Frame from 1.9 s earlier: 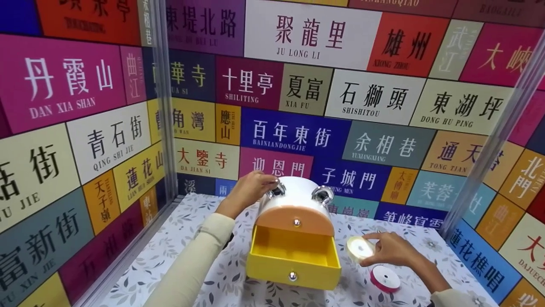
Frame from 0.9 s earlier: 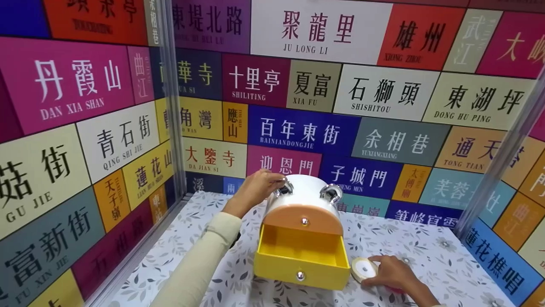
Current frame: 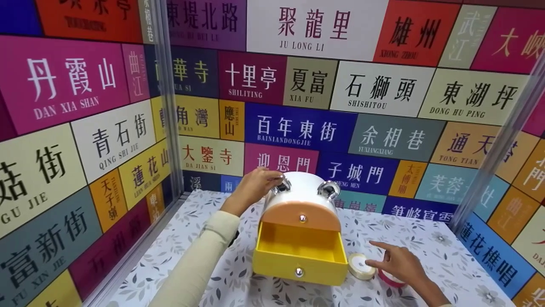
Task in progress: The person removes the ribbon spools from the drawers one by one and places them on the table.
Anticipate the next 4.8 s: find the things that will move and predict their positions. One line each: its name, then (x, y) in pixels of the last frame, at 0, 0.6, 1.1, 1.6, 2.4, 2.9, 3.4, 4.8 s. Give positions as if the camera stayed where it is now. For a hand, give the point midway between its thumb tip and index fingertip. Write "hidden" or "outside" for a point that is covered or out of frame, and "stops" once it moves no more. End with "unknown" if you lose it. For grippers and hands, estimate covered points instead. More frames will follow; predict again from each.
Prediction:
yellow drawer: (300, 255) (300, 255) (300, 255) (300, 255) (300, 255) (299, 254) (299, 252) (299, 237)
right hand: (372, 248) (374, 230) (353, 221) (335, 225) (306, 260) (302, 269) (303, 266) (302, 239)

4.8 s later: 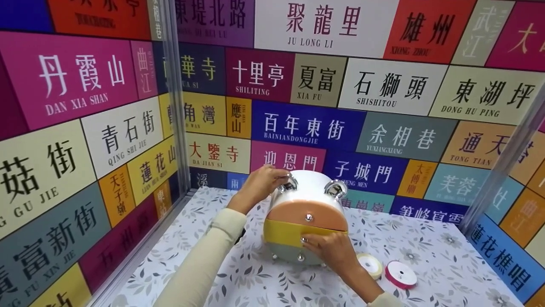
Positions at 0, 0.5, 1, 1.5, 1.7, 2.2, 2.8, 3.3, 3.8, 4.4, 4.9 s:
right hand: (308, 238) (307, 245) (304, 260) (303, 257) (303, 256) (305, 256) (304, 255) (307, 255) (306, 257) (305, 265) (305, 263)

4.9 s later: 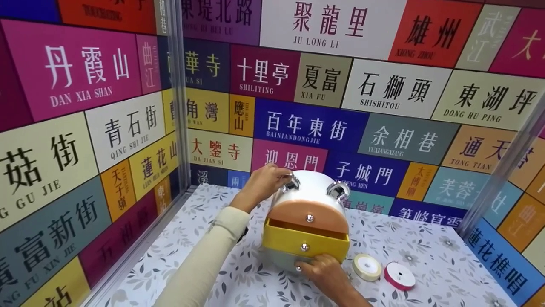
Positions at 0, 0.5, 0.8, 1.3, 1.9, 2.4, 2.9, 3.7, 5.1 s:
gray-green drawer: (298, 262) (298, 261) (298, 263) (298, 270) (299, 277) stops
green ribbon spool: hidden (296, 267) (296, 267) (296, 267) (296, 267) (296, 267) (296, 267) (299, 279) (298, 272)
right hand: (305, 262) (304, 262) (302, 268) (302, 280) (300, 298) (299, 298) (305, 268) (302, 278) (302, 273)

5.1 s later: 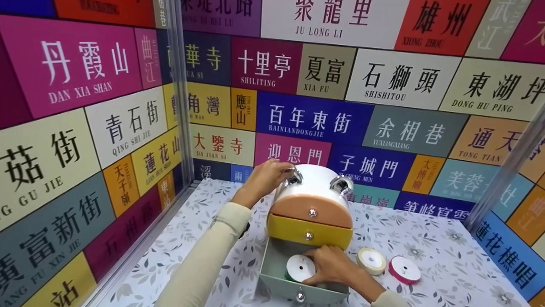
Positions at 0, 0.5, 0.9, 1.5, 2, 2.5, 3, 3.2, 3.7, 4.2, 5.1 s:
gray-green drawer: (302, 274) (302, 274) (302, 274) (302, 274) (302, 274) (302, 274) (302, 274) (302, 274) (302, 274) (303, 273) (302, 258)
green ribbon spool: (301, 269) (309, 263) (343, 255) (389, 273) (394, 289) stops
right hand: (305, 267) (316, 262) (350, 252) (395, 269) (401, 288) (397, 279) (358, 265) (336, 272) (302, 287) (303, 294) (303, 266)

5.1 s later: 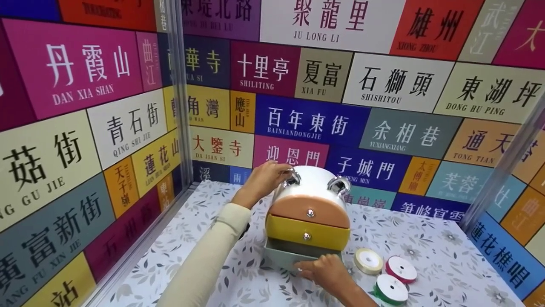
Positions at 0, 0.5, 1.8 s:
gray-green drawer: (301, 258) (301, 253) (301, 247)
right hand: (302, 266) (303, 256) (303, 249)

